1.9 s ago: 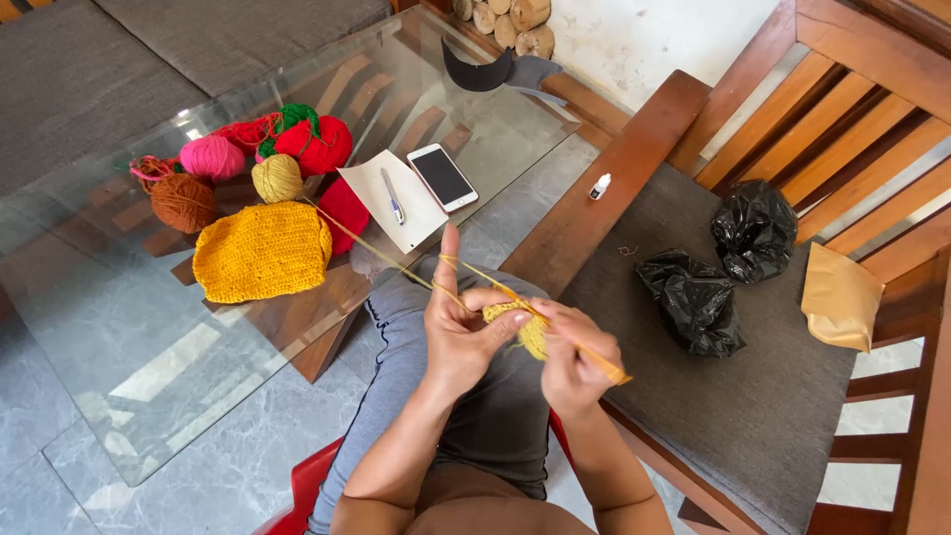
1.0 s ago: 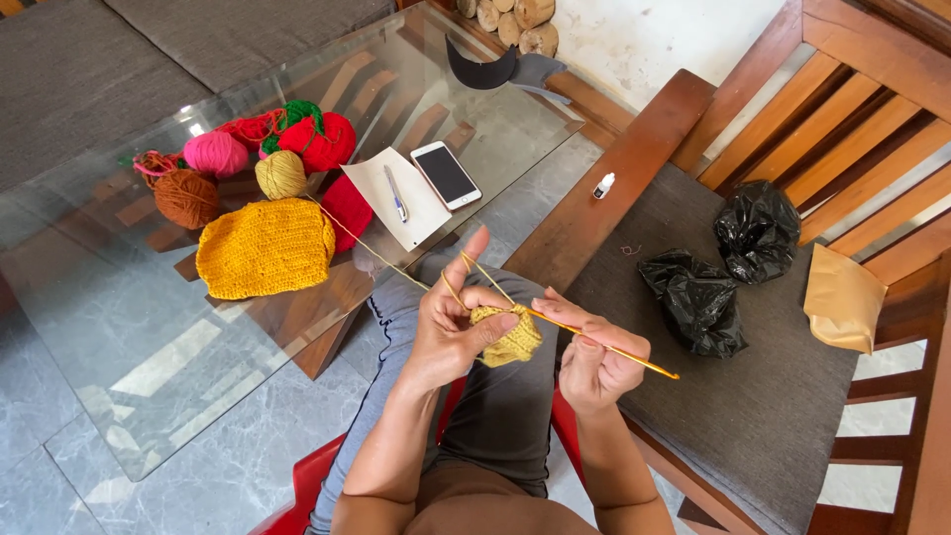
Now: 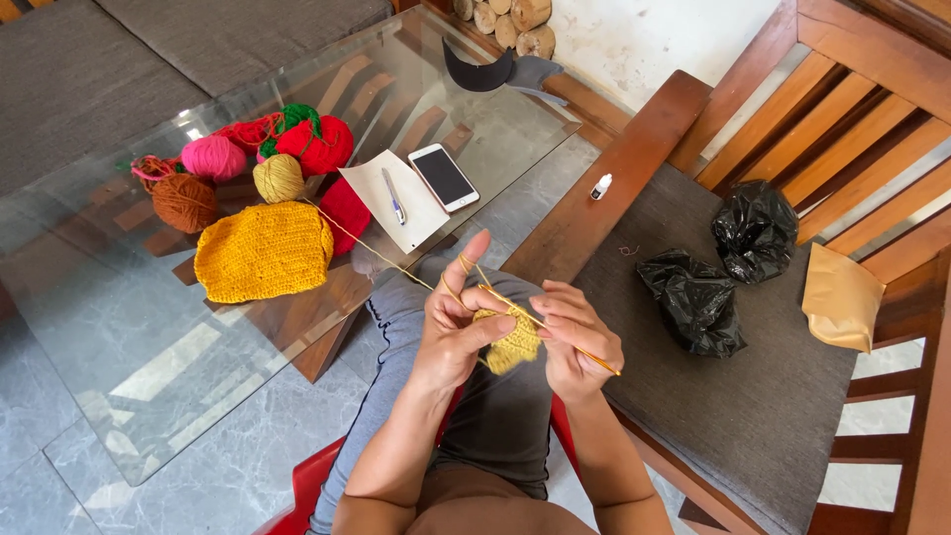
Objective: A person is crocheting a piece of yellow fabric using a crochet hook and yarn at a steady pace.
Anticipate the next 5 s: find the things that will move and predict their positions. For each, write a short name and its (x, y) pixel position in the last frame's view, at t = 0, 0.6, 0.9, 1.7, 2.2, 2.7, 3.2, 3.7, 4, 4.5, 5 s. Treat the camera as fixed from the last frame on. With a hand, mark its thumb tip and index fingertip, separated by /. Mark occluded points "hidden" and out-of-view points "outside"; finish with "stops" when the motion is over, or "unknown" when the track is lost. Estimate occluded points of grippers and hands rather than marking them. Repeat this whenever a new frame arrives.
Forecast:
orange crochet hook: (553, 331) (570, 345) (578, 327) (570, 345) (563, 310) (554, 336) (586, 298) (593, 307) (585, 326) (546, 332) (598, 325)
small yellow crochet piece: (510, 339) (486, 332) (491, 325) (480, 328) (510, 315) (522, 317) (530, 334) (531, 334) (527, 327) (518, 319) (534, 330)
left hand: (510, 322)/(478, 242) (482, 313)/(471, 248) (495, 314)/(485, 252) (488, 316)/(491, 258) (520, 318)/(497, 256) (519, 320)/(506, 264) (510, 317)/(505, 273) (507, 312)/(500, 273) (508, 307)/(498, 274) (506, 312)/(502, 256) (504, 300)/(485, 264)
right hand: (537, 332)/(544, 326) (554, 343)/(558, 338) (577, 326)/(576, 320) (557, 343)/(560, 340) (554, 310)/(555, 310) (543, 330)/(544, 324) (598, 296)/(587, 297) (603, 308)/(592, 305) (578, 318)/(576, 318) (532, 328)/(540, 330) (594, 320)/(597, 325)

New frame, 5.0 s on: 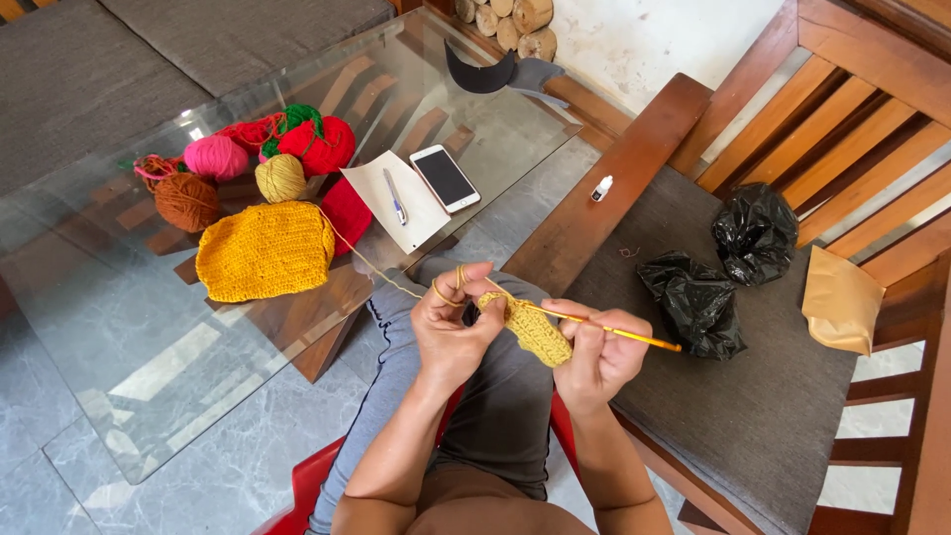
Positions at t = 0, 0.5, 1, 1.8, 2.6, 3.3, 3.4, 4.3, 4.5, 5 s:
orange crochet hook: (599, 325) (552, 319) (537, 331) (584, 316) (615, 301) (557, 362) (553, 368) (600, 343) (595, 346) (587, 355)
small yellow crochet piece: (535, 330) (515, 337) (509, 316) (508, 313) (580, 348) (524, 346) (519, 342) (509, 345) stops
left hand: (505, 300)/(486, 264) (513, 309)/(481, 253) (528, 328)/(499, 253) (515, 316)/(496, 267) (512, 361)/(471, 362) (529, 337)/(447, 233) (527, 334)/(450, 240) (510, 345)/(467, 234) (509, 347)/(477, 238) (511, 340)/(456, 229)
right hand: (595, 321)/(598, 326) (546, 323)/(561, 326) (525, 332)/(528, 336) (587, 318)/(588, 316) (628, 295)/(622, 298) (542, 358)/(549, 356) (534, 355)/(536, 355) (592, 341)/(591, 338) (588, 344)/(588, 340) (578, 351)/(580, 349)

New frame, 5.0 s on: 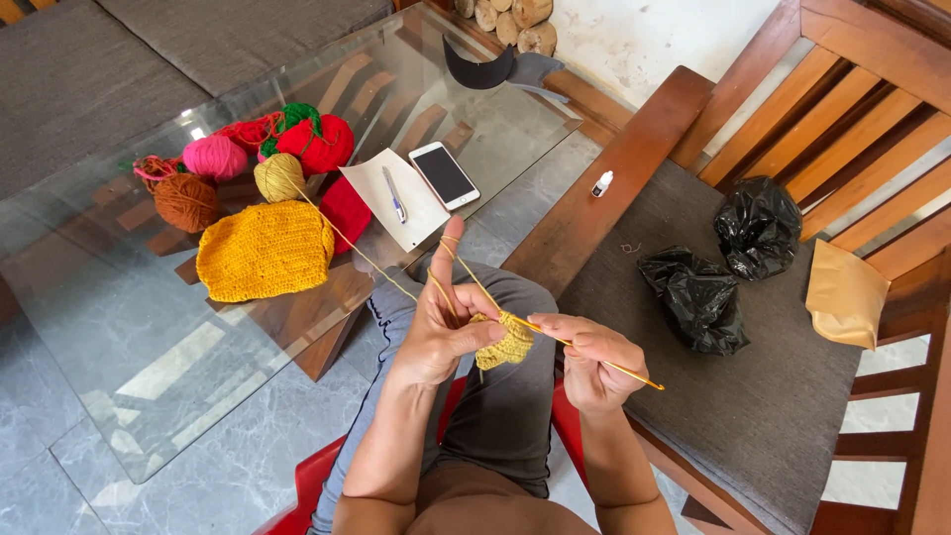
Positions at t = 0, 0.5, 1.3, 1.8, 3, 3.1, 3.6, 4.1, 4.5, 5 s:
orange crochet hook: (584, 351) (585, 358) (581, 365) (581, 369) (570, 317) (567, 315) (548, 323) (598, 300) (599, 312) (584, 329)
small yellow crochet piece: (504, 340) (497, 334) (492, 353) (485, 352) (512, 314) (523, 347) (518, 317) (534, 334) stops
left hand: (507, 337)/(453, 225) (506, 338)/(466, 225) (502, 346)/(484, 240) (498, 341)/(481, 237) (530, 326)/(458, 237) (535, 324)/(462, 238) (523, 324)/(474, 234) (514, 316)/(486, 238) (509, 316)/(479, 240) (514, 309)/(483, 246)
right hand: (575, 348)/(577, 345) (576, 357)/(578, 356) (570, 366)/(574, 363) (568, 368)/(574, 368) (567, 316)/(567, 317) (567, 313)/(567, 314) (536, 311)/(533, 315) (608, 303)/(597, 298) (604, 310)/(597, 308) (570, 324)/(572, 326)

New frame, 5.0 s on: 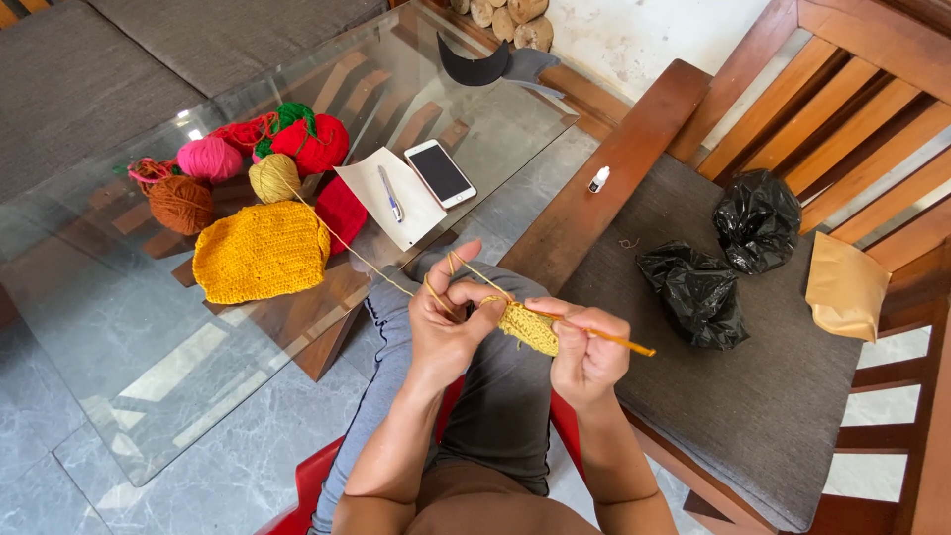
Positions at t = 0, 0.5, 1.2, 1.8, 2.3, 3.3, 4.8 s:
orange crochet hook: (581, 327) (530, 316) (583, 310) (562, 312) (588, 318) (572, 345) (571, 313)
small yellow crochet piece: (528, 327) (508, 310) (526, 334) (521, 329) (500, 330) (514, 331) (532, 327)
right hand: (567, 322)/(569, 324) (522, 318)/(531, 318) (580, 309)/(579, 307) (554, 315)/(555, 309) (586, 316)/(586, 311) (562, 341)/(568, 336) (570, 315)/(574, 312)

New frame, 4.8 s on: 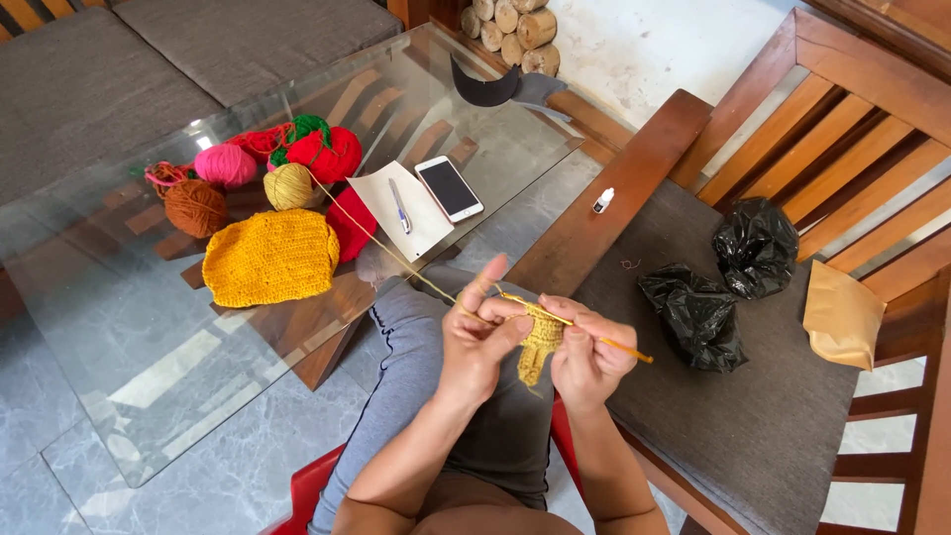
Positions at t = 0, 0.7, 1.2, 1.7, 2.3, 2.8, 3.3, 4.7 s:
orange crochet hook: (576, 327) (598, 320) (598, 317) (591, 342) (576, 321) (546, 327) (575, 339) (591, 300)
small yellow crochet piece: (538, 339) (533, 336) (531, 342) (506, 339) (533, 340) (512, 336) (501, 329) (563, 346)
left hand: (529, 326)/(496, 262) (521, 321)/(479, 254) (519, 324)/(487, 254) (503, 319)/(479, 254) (538, 328)/(499, 258) (509, 319)/(488, 256) (496, 313)/(475, 256) (510, 330)/(492, 338)
right hand: (575, 328)/(580, 325) (592, 321)/(589, 317) (603, 318)/(601, 314) (585, 344)/(590, 342) (568, 321)/(573, 320) (532, 324)/(540, 321) (567, 338)/(575, 335) (602, 295)/(596, 297)

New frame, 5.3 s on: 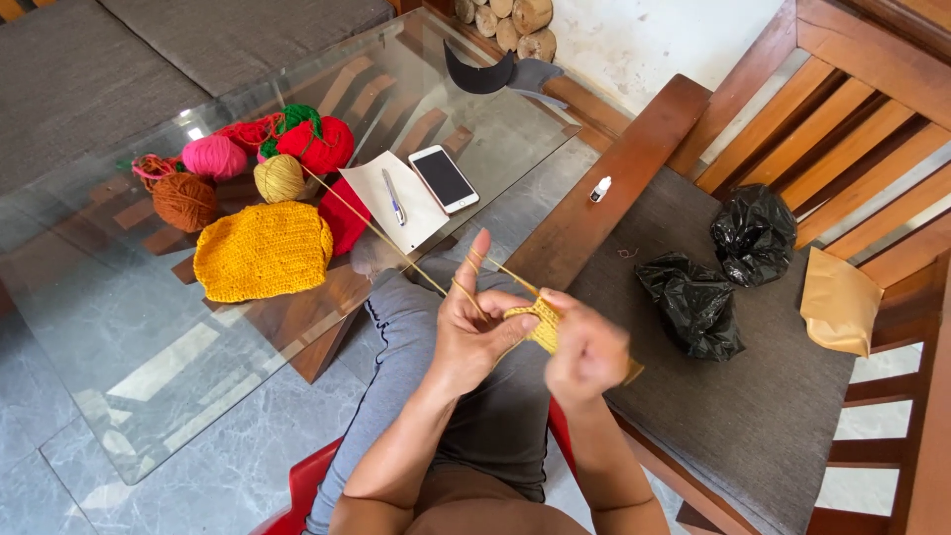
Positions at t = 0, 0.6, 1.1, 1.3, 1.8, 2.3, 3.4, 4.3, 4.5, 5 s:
orange crochet hook: (565, 317) (587, 302) (595, 320) (594, 331) (537, 327) (588, 335) (587, 324) (549, 345) (539, 334) (580, 341)
small yellow crochet piece: (538, 324) (534, 339) (528, 338) (529, 338) (518, 306) (506, 334) (532, 370) (516, 346) (524, 331) (511, 329)
left hand: (536, 322)/(483, 240) (524, 331)/(505, 260) (516, 325)/(502, 264) (517, 320)/(507, 266) (516, 308)/(482, 249) (502, 308)/(483, 262) (504, 331)/(498, 266) (517, 320)/(479, 246) (529, 329)/(466, 243) (511, 317)/(472, 238)
right hand: (563, 319)/(556, 336) (602, 304)/(592, 304) (604, 320)/(595, 320) (586, 327)/(582, 330) (526, 321)/(533, 324) (580, 328)/(582, 327) (573, 316)/(573, 323) (534, 336)/(542, 337) (524, 330)/(531, 337) (566, 336)/(571, 332)

